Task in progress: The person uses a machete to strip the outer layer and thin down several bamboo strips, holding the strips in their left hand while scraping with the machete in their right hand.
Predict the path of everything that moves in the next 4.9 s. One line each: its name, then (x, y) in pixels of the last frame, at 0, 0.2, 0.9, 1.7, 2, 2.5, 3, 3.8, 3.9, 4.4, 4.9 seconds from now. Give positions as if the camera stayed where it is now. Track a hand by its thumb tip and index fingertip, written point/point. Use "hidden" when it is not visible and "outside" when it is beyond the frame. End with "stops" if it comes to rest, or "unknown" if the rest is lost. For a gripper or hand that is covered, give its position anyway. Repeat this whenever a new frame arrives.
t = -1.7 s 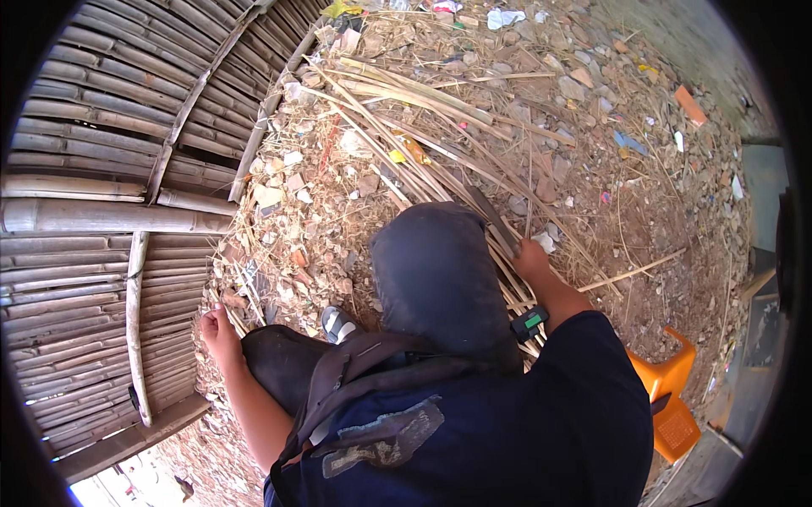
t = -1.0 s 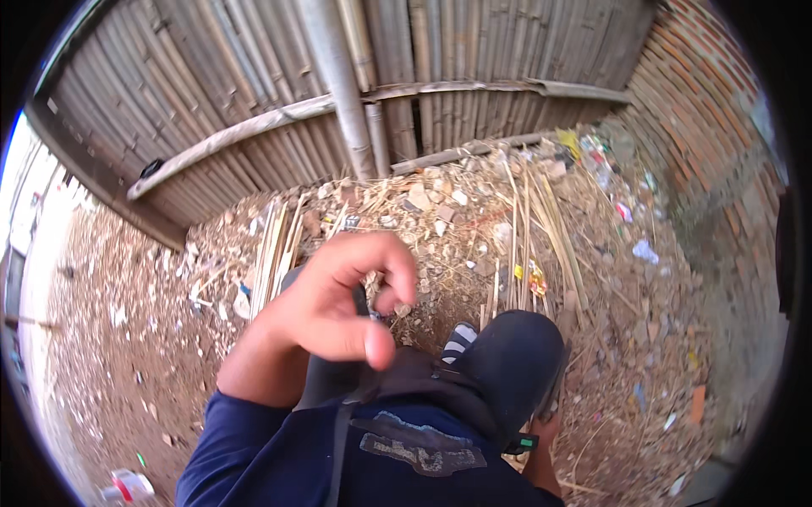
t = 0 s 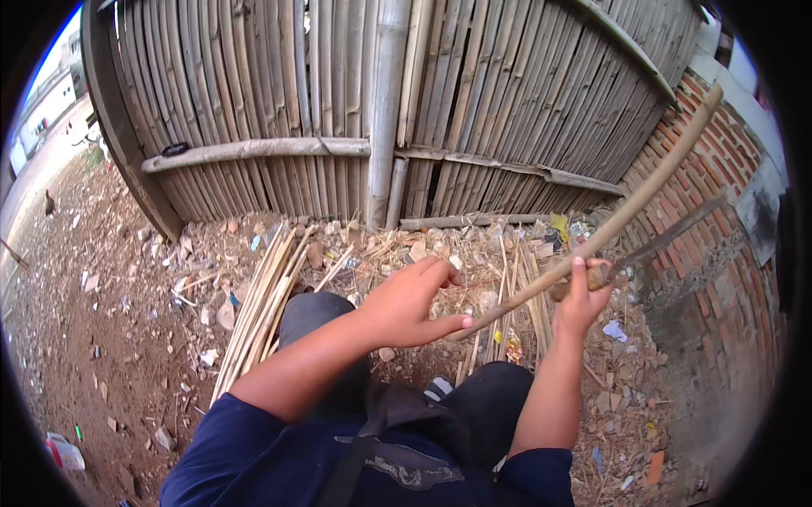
machete with wooden handle: (647, 248) (620, 230) (583, 238) (377, 286) (368, 291) (413, 264) (436, 253) (361, 298) (364, 296) (386, 281) (427, 262)
long bamboo strip: (606, 233) (581, 210) (534, 224) (369, 295) (367, 300) (375, 306) (376, 314) (374, 296) stops
left hand: (476, 328)/(463, 283) (445, 308)/(435, 264) (423, 289)/(413, 274) (277, 382)/(265, 400) (285, 386)/(265, 396) (288, 386)/(268, 389) (281, 385)/(260, 385) (282, 402)/(260, 394) (283, 401)/(262, 393) (282, 399)/(263, 392) (278, 394)/(263, 390)
right hand: (583, 264)/(591, 267) (548, 245)/(558, 247) (532, 259)/(537, 259) (412, 322)/(414, 306) (411, 321)/(412, 310) (436, 307)/(436, 303) (447, 299)/(449, 295) (411, 323)/(418, 312) (416, 315)/(419, 310) (422, 312)/(423, 304) (437, 302)/(438, 300)

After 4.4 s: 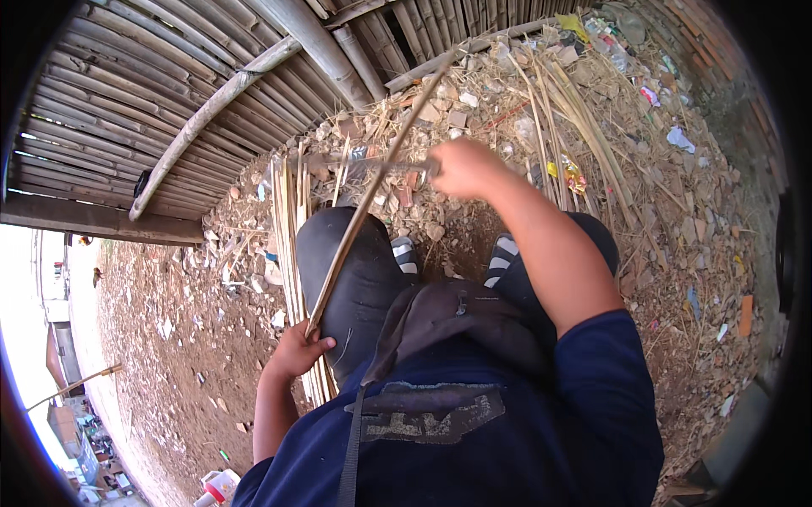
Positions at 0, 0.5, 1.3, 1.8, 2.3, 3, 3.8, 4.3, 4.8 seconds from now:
machete with wooden handle: (381, 165) (421, 119) (375, 164) (389, 128) (423, 103) (360, 208) (369, 153) (360, 191) (358, 205)
long bamboo strip: (372, 194) (377, 188) (384, 200) (383, 193) (368, 182) (380, 189) (373, 184) (380, 180) (382, 176)
left hand: (334, 342)/(313, 343) (328, 338)/(313, 341) (314, 337)/(310, 332) (316, 337)/(313, 333) (326, 343)/(313, 342) (318, 328)/(302, 338) (326, 325)/(311, 339) (319, 323)/(312, 337) (316, 319)/(314, 334)
right hand: (439, 182)/(438, 171) (455, 161)/(456, 157) (443, 176)/(440, 174) (450, 163)/(454, 157) (466, 147)/(473, 138) (430, 207)/(427, 192) (446, 174)/(442, 168) (438, 189)/(433, 185) (440, 184)/(434, 178)

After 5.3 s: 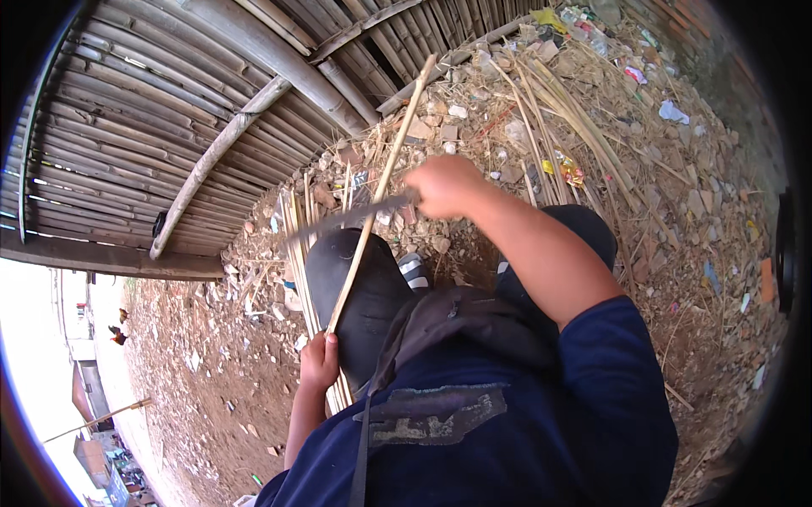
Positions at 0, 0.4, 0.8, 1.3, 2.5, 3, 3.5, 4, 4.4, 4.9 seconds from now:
machete with wooden handle: (360, 213) (353, 204) (360, 172) (350, 195) (364, 216) (364, 212) (385, 105) (430, 79) (372, 150) (383, 124)
long bamboo strip: (379, 194) (374, 189) (374, 192) (368, 186) (384, 191) (376, 206) (350, 214) (344, 219) (374, 218) (333, 198)
left hand: (332, 332)/(329, 347) (330, 333)/(327, 349) (335, 333)/(326, 349) (333, 332)/(327, 347) (330, 338)/(324, 353) (321, 351)/(318, 364) (313, 361)/(307, 372) (317, 369)/(312, 376) (326, 360)/(316, 370) (310, 343)/(302, 360)
right hand: (431, 189)/(425, 186) (429, 192)/(422, 189) (436, 186)/(429, 181) (426, 195)/(420, 192) (433, 184)/(430, 178) (434, 187)/(431, 181) (439, 149)/(441, 142) (468, 129)/(474, 123) (445, 158)/(442, 146) (446, 153)/(448, 141)

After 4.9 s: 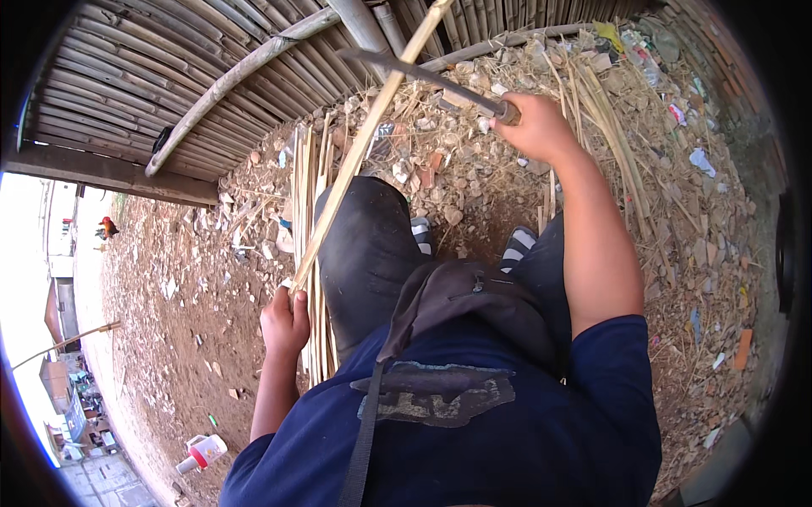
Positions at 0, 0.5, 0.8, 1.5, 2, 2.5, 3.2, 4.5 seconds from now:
machete with wooden handle: (438, 80) (425, 122) (430, 112) (395, 160) (419, 104) (474, 55) (467, 58) (421, 96)
long bamboo strip: (362, 142) (403, 176) (408, 165) (408, 153) (392, 153) (360, 174) (386, 185) (407, 166)
left hand: (304, 292)/(291, 307) (332, 302)/(313, 315) (334, 297)/(316, 310) (329, 295)/(312, 306) (321, 295)/(307, 306) (297, 317)/(287, 329) (313, 307)/(298, 317) (321, 306)/(304, 312)
right hand: (496, 127)/(500, 116) (492, 151)/(494, 135) (495, 146)/(498, 140) (468, 162)/(465, 154) (487, 137)/(486, 131) (507, 111)/(514, 108) (512, 113)/(514, 110) (489, 130)/(492, 119)

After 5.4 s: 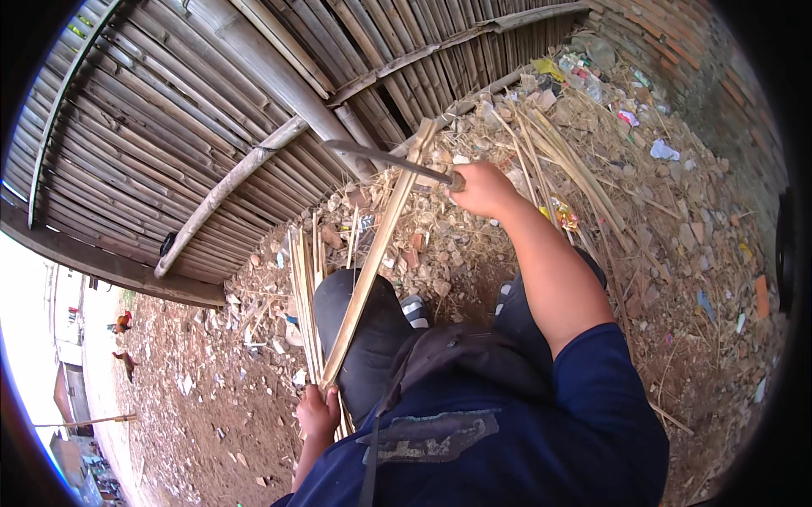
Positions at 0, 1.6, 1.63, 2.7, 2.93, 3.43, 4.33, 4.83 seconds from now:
machete with wooden handle: (400, 162) (491, 45) (488, 46) (469, 53) (463, 51) (465, 54) (463, 81) (458, 106)
long bamboo strip: (376, 253) (468, 171) (467, 171) (440, 161) (437, 163) (440, 168) (437, 172) (439, 162)
left hand: (334, 386)/(319, 395) (477, 139)/(464, 107) (485, 137)/(474, 109) (453, 98)/(438, 87) (451, 97)/(436, 86) (457, 100)/(441, 90) (446, 95)/(433, 85) (401, 27)/(394, 20)
right hand: (453, 195)/(456, 192) (488, 135)/(492, 130) (488, 137)/(491, 130) (503, 135)/(513, 87) (505, 138)/(515, 86) (504, 140)/(514, 91) (507, 153)/(515, 99) (506, 177)/(509, 110)

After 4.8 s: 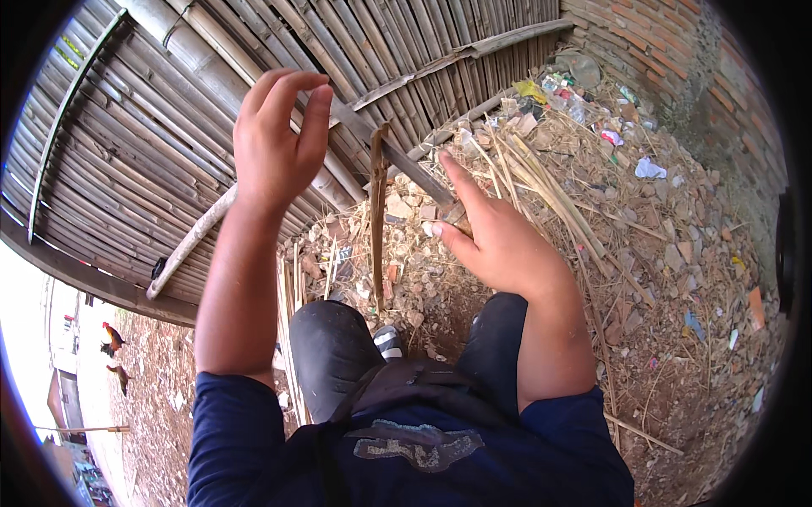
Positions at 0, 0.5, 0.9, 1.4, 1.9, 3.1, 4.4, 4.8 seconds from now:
machete with wooden handle: (396, 157) (384, 204) (375, 226) (365, 225) (360, 226) (359, 237) (369, 260) (364, 270)
long bamboo strip: (377, 215) (352, 233) (346, 233) (338, 227) (338, 222) (332, 224) (336, 225) (327, 228)
left hand: (327, 86)/(322, 78) (370, 86)/(347, 96) (368, 147)/(351, 152) (346, 161)/(331, 180) (347, 178)/(337, 185) (345, 191)/(341, 194) (353, 221)/(351, 222) (351, 236)/(347, 239)
right hand: (444, 228)/(451, 156) (429, 261)/(425, 180) (420, 266)/(414, 204) (401, 258)/(433, 239) (395, 257)/(419, 238) (385, 262)/(411, 250) (380, 280)/(404, 267) (380, 288)/(395, 271)

